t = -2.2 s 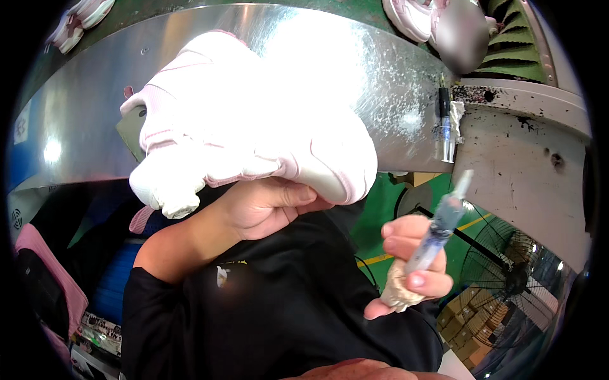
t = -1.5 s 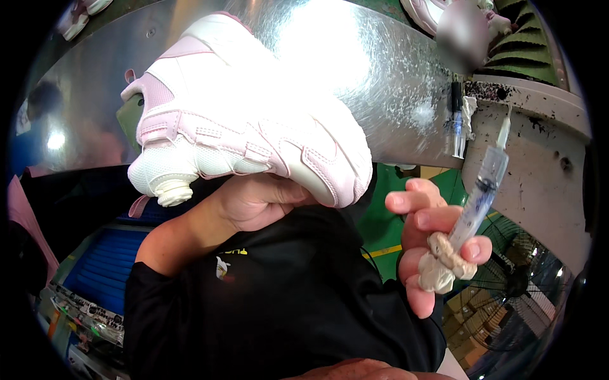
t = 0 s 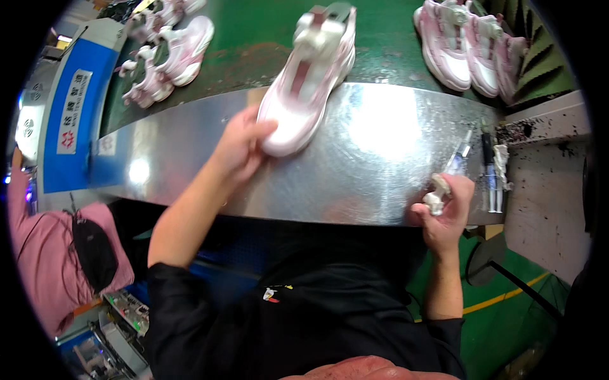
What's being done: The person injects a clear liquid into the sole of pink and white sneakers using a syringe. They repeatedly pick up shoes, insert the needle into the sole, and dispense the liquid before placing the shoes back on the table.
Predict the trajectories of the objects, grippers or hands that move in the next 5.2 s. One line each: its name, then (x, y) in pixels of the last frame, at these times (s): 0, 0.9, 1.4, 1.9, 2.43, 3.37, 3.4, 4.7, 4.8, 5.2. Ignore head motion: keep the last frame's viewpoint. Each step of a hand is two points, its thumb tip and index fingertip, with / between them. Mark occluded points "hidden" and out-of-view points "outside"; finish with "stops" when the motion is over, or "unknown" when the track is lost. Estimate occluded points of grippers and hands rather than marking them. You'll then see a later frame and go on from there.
pink and white sneaker: (306, 84) (408, 45) stops
pink and white sneaker: (187, 52) (189, 49) (207, 75) (248, 136) (200, 164) (208, 171) (208, 171) (208, 139) (213, 139) (239, 156)
clear syringe with padded plunger: (454, 169) (438, 167) (437, 172) (451, 215) (440, 217) (353, 184) (353, 185) (365, 200) (365, 204) (370, 232)
left hand: (276, 121)/(287, 105) (180, 72)/(165, 64) (183, 95)/(173, 79) (222, 106)/(219, 86) (263, 102)/(272, 63) (257, 184)/(268, 99) (257, 184)/(267, 99) (245, 132)/(260, 89) (242, 127)/(258, 90) (220, 105)/(258, 91)
right hand: (412, 209)/(443, 175) (397, 208)/(424, 178) (396, 207)/(424, 179) (435, 246)/(455, 205) (442, 304)/(449, 223) (481, 311)/(369, 204) (479, 313)/(368, 206) (423, 309)/(375, 222) (421, 309)/(374, 225) (417, 322)/(378, 253)

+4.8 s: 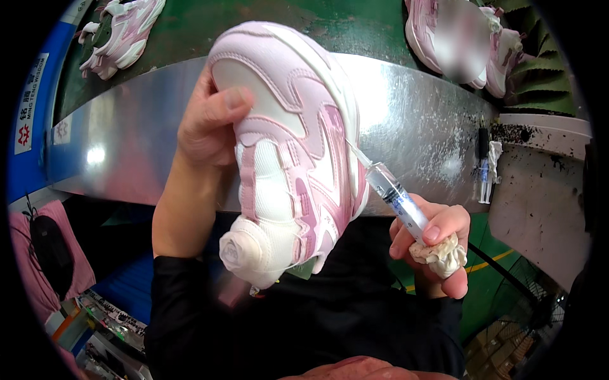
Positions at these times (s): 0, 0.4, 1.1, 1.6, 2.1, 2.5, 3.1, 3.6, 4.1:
pink and white sneaker: (290, 147) (298, 164) (292, 163) (292, 161) (298, 162) (291, 163) (254, 167) (253, 188) (268, 193)
clear syringe with padded plunger: (403, 207) (397, 232) (391, 245) (391, 245) (390, 240) (381, 243) (359, 218) (352, 226) (359, 260)
left hand: (240, 99)/(260, 50) (209, 67)/(266, 50) (214, 65)/(254, 49) (215, 54)/(259, 43) (219, 55)/(268, 47) (214, 66)/(256, 69) (205, 194)/(187, 146) (220, 256)/(225, 218) (283, 276)/(302, 226)
right hand: (458, 310)/(423, 236) (446, 318)/(413, 258) (436, 324)/(407, 273) (441, 314)/(408, 269) (436, 313)/(405, 265) (411, 316)/(393, 269) (371, 294)/(366, 245) (358, 298)/(355, 251) (382, 338)/(370, 291)

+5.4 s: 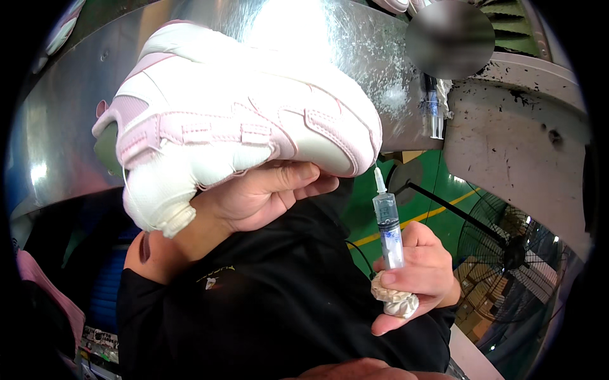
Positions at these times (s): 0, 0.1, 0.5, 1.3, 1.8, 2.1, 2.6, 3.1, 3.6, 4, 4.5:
pink and white sneaker: (233, 119) (239, 110) (239, 89) (163, 128) outside outside stops
pink and white sneaker: hidden hidden hidden hidden hidden hidden hidden (138, 35) (178, 48) (170, 60) (128, 82)
clear syringe with padded plunger: (390, 239) (386, 238) (358, 225) (391, 124) (374, 90) (380, 93) (374, 90) (378, 98) (395, 140) (414, 137) (406, 88)
left hand: (307, 167)/(332, 147) (310, 161)/(335, 142) (318, 138)/(346, 125) (172, 229)/(186, 170) outside outside unknown
right hand: (369, 327)/(380, 278) (359, 317)/(371, 274) (321, 276)/(337, 254) (355, 176)/(383, 130) (338, 132)/(364, 99) (337, 137)/(366, 103) (335, 135)/(363, 99) (342, 149)/(369, 110) (385, 183)/(393, 140) (444, 269)/(426, 149) (560, 275)/(524, 143)

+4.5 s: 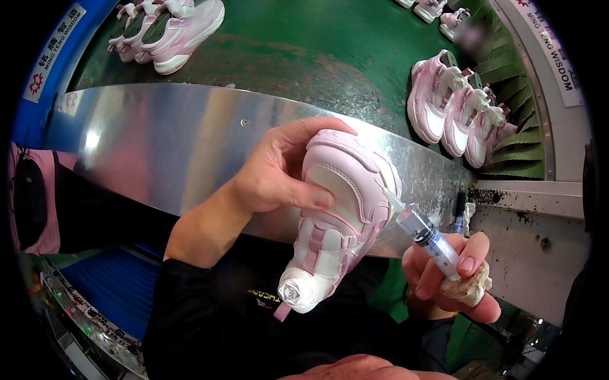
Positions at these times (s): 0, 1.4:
pink and white sneaker: (343, 214) (340, 199)
clear syringe with padded plunger: (435, 247) (412, 240)
left hand: (325, 210)/(350, 130) (306, 167)/(325, 104)
right hand: (497, 317)/(462, 268) (455, 318)/(429, 264)

